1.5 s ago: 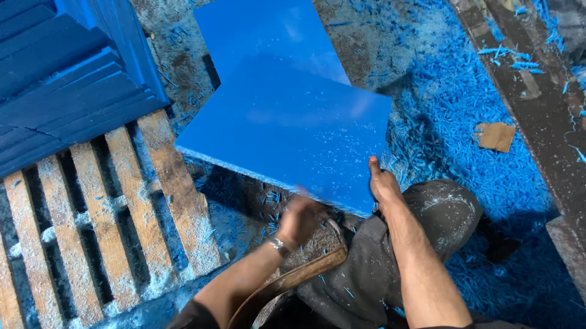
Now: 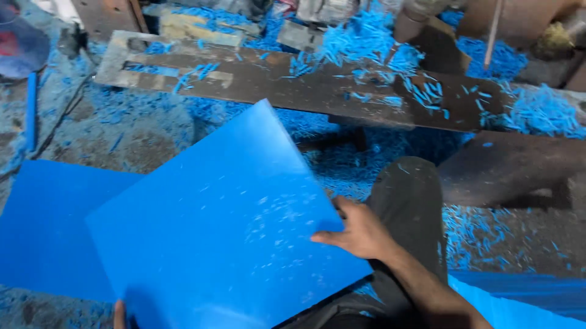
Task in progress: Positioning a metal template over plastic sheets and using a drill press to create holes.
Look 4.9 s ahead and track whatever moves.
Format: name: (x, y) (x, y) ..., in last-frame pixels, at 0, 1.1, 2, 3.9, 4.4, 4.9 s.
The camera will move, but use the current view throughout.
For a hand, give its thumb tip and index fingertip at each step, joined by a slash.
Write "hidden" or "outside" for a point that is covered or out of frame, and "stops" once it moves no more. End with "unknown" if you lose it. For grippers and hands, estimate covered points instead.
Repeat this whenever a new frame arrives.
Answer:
blue plastic sheet: (229, 228) (327, 199) (346, 194) stops
brown metal template with four holes: (517, 169) (517, 169) (528, 174) hidden outside (478, 221)
right hand: (316, 243)/(325, 222) (488, 180)/(489, 200) (581, 153)/(569, 161) unknown

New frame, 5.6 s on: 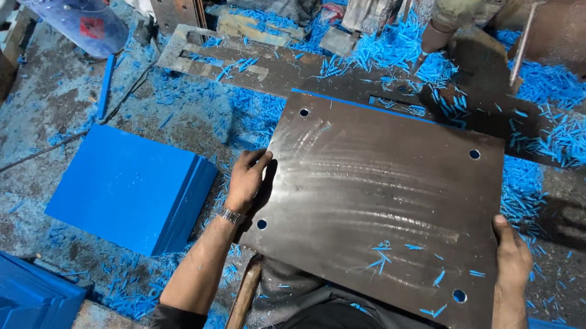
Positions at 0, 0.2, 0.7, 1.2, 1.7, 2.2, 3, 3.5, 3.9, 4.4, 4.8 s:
brown metal template with four holes: (377, 203) (374, 198) (369, 195) (364, 191) (367, 183) (365, 181) (367, 181) (373, 181) (356, 175) (357, 192) (324, 193)
left hand: (269, 157)/(267, 154) (268, 152)/(266, 150) (271, 151)/(265, 148) (277, 153)/(267, 151) (280, 152)/(266, 148) (263, 146)/(266, 150) (235, 117)/(244, 116) (302, 162)/(290, 140) (281, 164)/(266, 137) (266, 165)/(257, 177) (231, 187)/(232, 196)
right hand: (502, 221)/(498, 224) (496, 216)/(495, 212) (484, 210)/(485, 207) (486, 205)/(489, 208) (491, 201)/(491, 207) (507, 202)/(500, 193) outside (300, 229)/(310, 194) (472, 243)/(500, 235) (468, 287)/(461, 284) (447, 245)/(441, 243)

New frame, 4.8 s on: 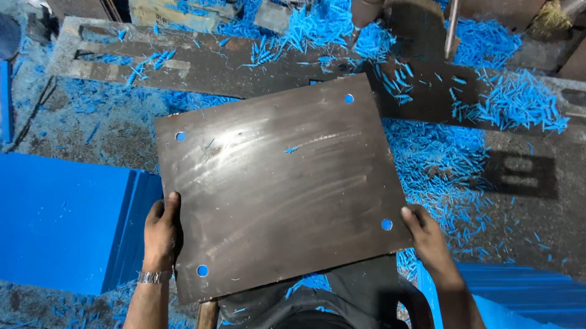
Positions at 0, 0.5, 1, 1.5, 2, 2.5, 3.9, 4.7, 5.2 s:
brown metal template with four holes: (279, 183) (287, 150) stops
drill press feed lever: (452, 27) (452, 27) (452, 27) (452, 27) (452, 27) (452, 27) (449, 3) (493, 26) (481, 28)
left hand: (174, 195)/(179, 203) (189, 160)/(174, 177) (195, 157)/(178, 173) (195, 160)/(179, 174) (299, 113)/(278, 87) (337, 81)/(309, 50) (346, 85)/(306, 51) stops
right hand: (406, 214)/(400, 211) (410, 162)/(407, 165) (410, 157)/(411, 164) (410, 155)/(411, 164) (413, 153)/(417, 160) (415, 154)/(417, 162) outside (493, 67)/(506, 68) (479, 76)/(492, 75)

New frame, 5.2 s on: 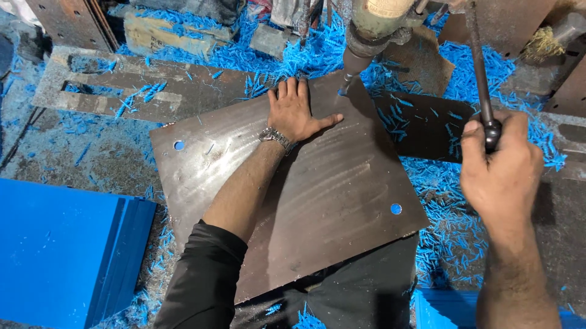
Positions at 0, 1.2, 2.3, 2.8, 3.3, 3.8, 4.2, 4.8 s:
drill press feed lever: (480, 73) (472, 72) (471, 58) (463, 56) (458, 58) (454, 60) (453, 62) (449, 65)
right hand: (479, 125)/(492, 125) (468, 126)/(478, 123) (459, 101)/(457, 121) (448, 108)/(441, 117) (441, 107)/(436, 123) (438, 101)/(428, 125) (432, 104)/(425, 124) (427, 98)/(419, 118)

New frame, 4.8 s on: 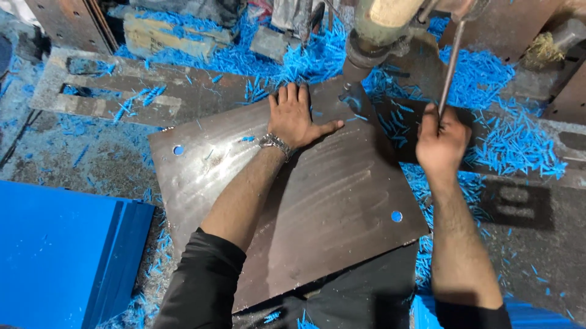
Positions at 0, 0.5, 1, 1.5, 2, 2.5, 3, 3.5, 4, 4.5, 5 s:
drill press feed lever: (451, 71) (446, 69) (443, 66) (442, 64) (440, 63) (441, 57) (438, 58) (436, 52) (436, 42) stops
right hand: (429, 105)/(421, 124) (427, 97)/(417, 117) (420, 105)/(409, 122) (415, 102)/(410, 109) (417, 93)/(412, 108) (416, 83)/(410, 99) (415, 81)/(407, 96) (415, 68)/(409, 82) (417, 59)/(408, 77) (414, 52)/(412, 63) (417, 50)/(422, 52)

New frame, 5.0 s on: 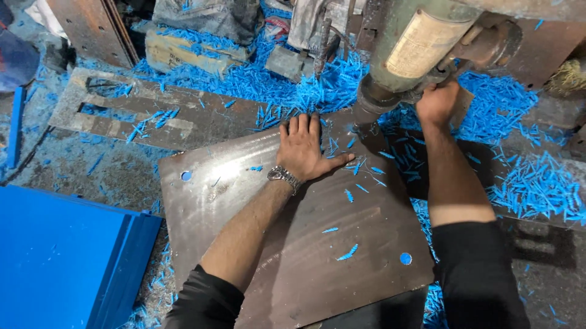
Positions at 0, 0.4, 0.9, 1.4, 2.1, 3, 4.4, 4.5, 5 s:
brown metal template with four holes: (291, 221) (289, 223) (292, 224) (291, 220) (291, 221) (291, 238) (308, 294) (306, 293) (295, 278)
drill press feed lever: (452, 75) (449, 73) (458, 69) (458, 61) (463, 61) (483, 125) stops
left hand: (352, 159)/(316, 115) (349, 159)/(314, 116) (347, 161)/(311, 118) (349, 164)/(313, 120) (347, 166)/(313, 120) (356, 180)/(316, 134) outside outside (222, 324)/(209, 283)
right hand: (436, 82)/(441, 83) (434, 73)/(433, 69) (463, 65)/(457, 46) (449, 52)/(450, 40) (451, 68)/(448, 60) (575, 193)/(562, 170) (432, 271)/(449, 256) (417, 239)/(437, 217) (405, 220)/(425, 211)

